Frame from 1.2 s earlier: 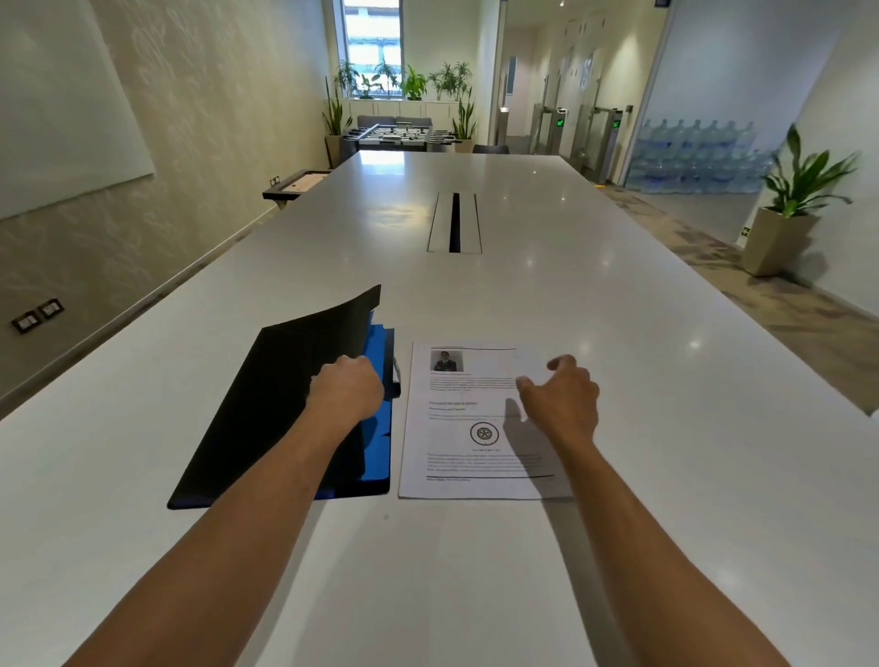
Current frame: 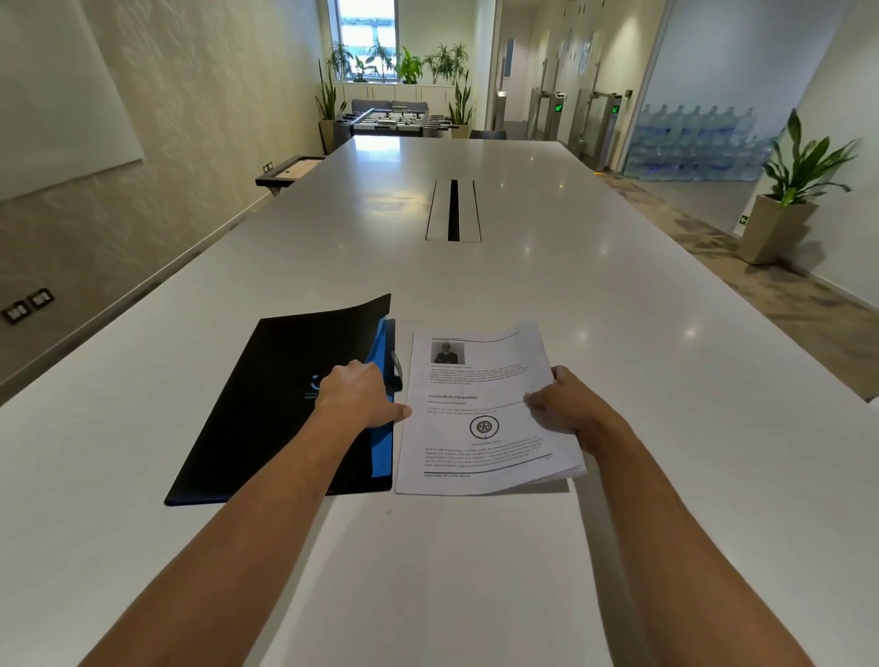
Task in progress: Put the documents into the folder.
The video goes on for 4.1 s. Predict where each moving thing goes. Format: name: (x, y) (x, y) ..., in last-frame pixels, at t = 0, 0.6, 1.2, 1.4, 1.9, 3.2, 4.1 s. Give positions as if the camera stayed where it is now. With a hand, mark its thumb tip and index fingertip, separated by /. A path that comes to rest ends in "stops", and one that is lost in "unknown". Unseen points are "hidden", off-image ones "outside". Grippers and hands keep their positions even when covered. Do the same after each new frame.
black folder with blue dividers: (293, 402) (292, 397) (291, 392) (289, 392) (313, 394) (350, 406) (350, 405)
stack of white printed documents: (482, 410) (482, 315) (403, 361) (391, 367) (396, 375) hidden hidden
left hand: (407, 408)/(367, 393) (355, 379)/(354, 383) (360, 371)/(358, 371) (362, 372)/(361, 371) (385, 372)/(377, 358) (411, 400)/(408, 363) (419, 396)/(422, 383)
right hand: (526, 400)/(534, 384) (533, 319)/(550, 294) (447, 351)/(453, 326) (428, 358)/(438, 331) (399, 377)/(416, 343) (430, 396)/(430, 375) (426, 401)/(423, 386)

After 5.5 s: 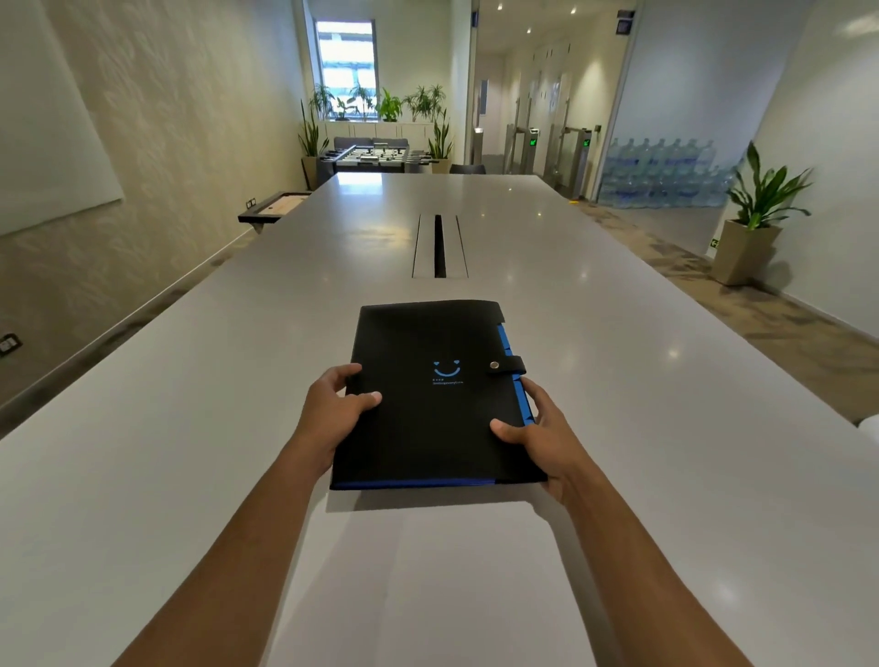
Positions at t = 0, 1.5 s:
black folder with blue dividers: (434, 391) (438, 315)
left hand: (376, 391)/(360, 364) (394, 324)/(387, 326)
right hand: (488, 425)/(514, 381) (481, 327)/(495, 327)

